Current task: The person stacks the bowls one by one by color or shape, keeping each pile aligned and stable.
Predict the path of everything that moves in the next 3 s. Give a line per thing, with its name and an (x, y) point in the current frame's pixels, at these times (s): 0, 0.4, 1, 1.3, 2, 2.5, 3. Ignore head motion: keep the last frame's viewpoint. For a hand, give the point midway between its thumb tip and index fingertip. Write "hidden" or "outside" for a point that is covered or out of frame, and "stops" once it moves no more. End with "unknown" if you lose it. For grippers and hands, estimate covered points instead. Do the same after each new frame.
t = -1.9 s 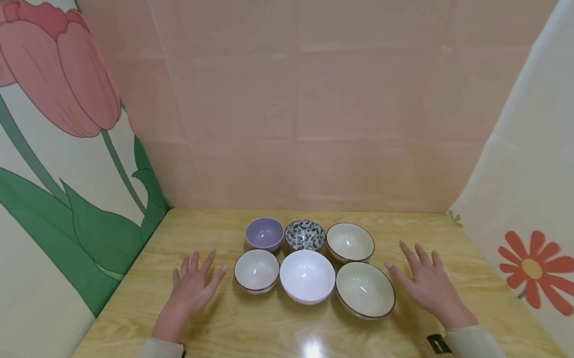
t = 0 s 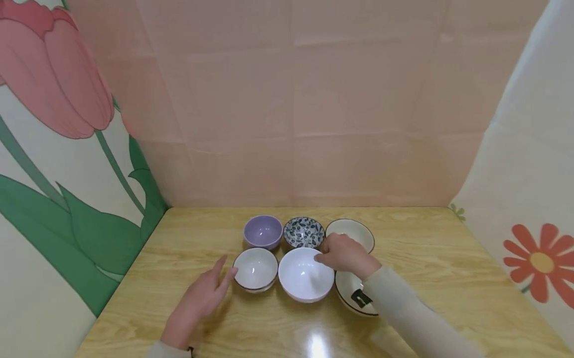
left hand: (245, 262) (248, 261) (250, 260) (248, 258) (255, 252) (258, 253) (261, 255)
right hand: (333, 261) (335, 261) (336, 261) (335, 260) (334, 255) (334, 250) (336, 248)

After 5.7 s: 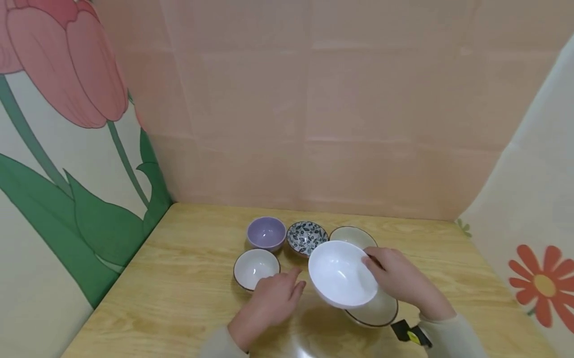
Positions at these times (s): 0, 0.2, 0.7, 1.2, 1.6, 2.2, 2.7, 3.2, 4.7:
large white bowl: (343, 274) (346, 274) (354, 276) (364, 284) (370, 287) (371, 287) (372, 290) (373, 292) (368, 294)
left hand: (317, 276) (319, 275) (323, 275) (326, 276) (328, 278) (334, 279) (340, 282) (345, 284) (353, 279)
right hand: (377, 264) (381, 263) (388, 266) (396, 269) (400, 272) (403, 274) (404, 276) (404, 279) (400, 284)

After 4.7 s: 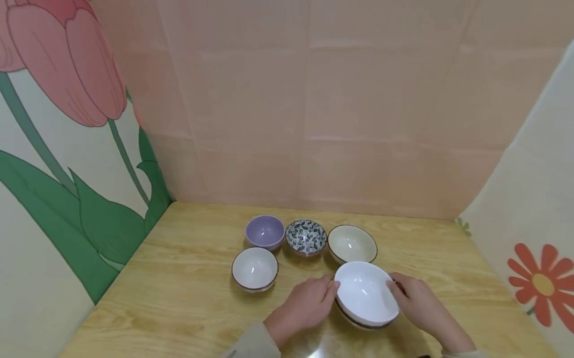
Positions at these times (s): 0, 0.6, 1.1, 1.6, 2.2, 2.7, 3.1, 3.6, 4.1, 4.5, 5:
right hand: (399, 283) (396, 283) (397, 283) (396, 283) (399, 267) (392, 240) (385, 237) (385, 240) stops

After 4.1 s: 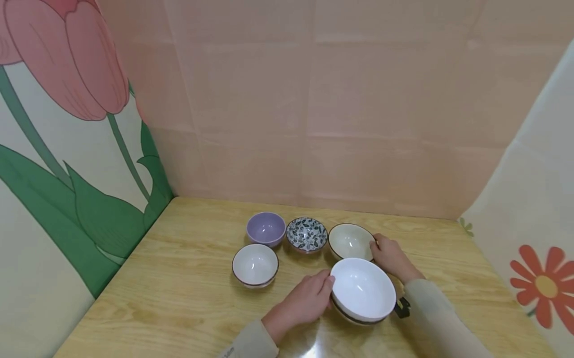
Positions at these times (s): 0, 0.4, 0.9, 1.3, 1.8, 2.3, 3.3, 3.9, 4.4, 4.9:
medium cream bowl with brown rim: (352, 243) (352, 243) (354, 244) (355, 244) (359, 243) (361, 239) (368, 232) (371, 230) (372, 228) (375, 236)
right hand: (386, 240) (385, 241) (387, 243) (388, 243) (392, 241) (396, 238) (403, 230) (407, 227) (409, 226) (412, 232)

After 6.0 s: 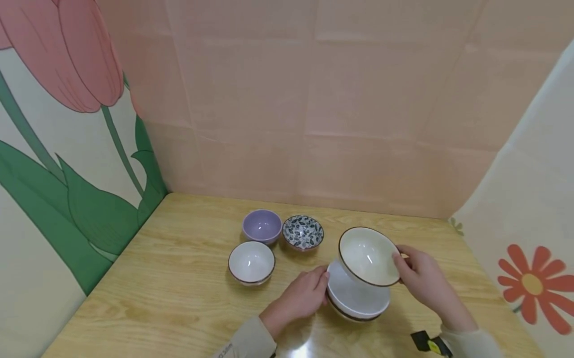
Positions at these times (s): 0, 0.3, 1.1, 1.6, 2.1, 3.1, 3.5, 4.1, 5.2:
medium cream bowl with brown rim: (370, 258) (368, 262) (363, 273) (361, 277) (359, 279) stops
right hand: (405, 252) (403, 256) (398, 265) stops

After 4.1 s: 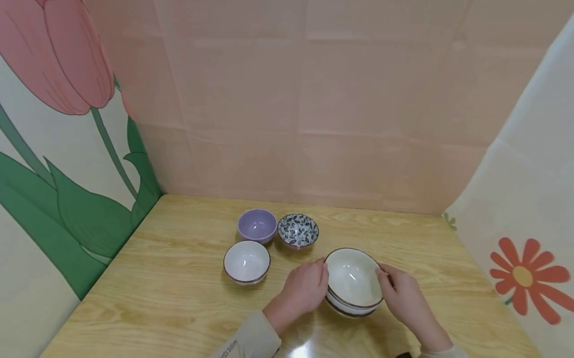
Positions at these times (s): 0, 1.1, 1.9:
left hand: (341, 261) (337, 264) (305, 221)

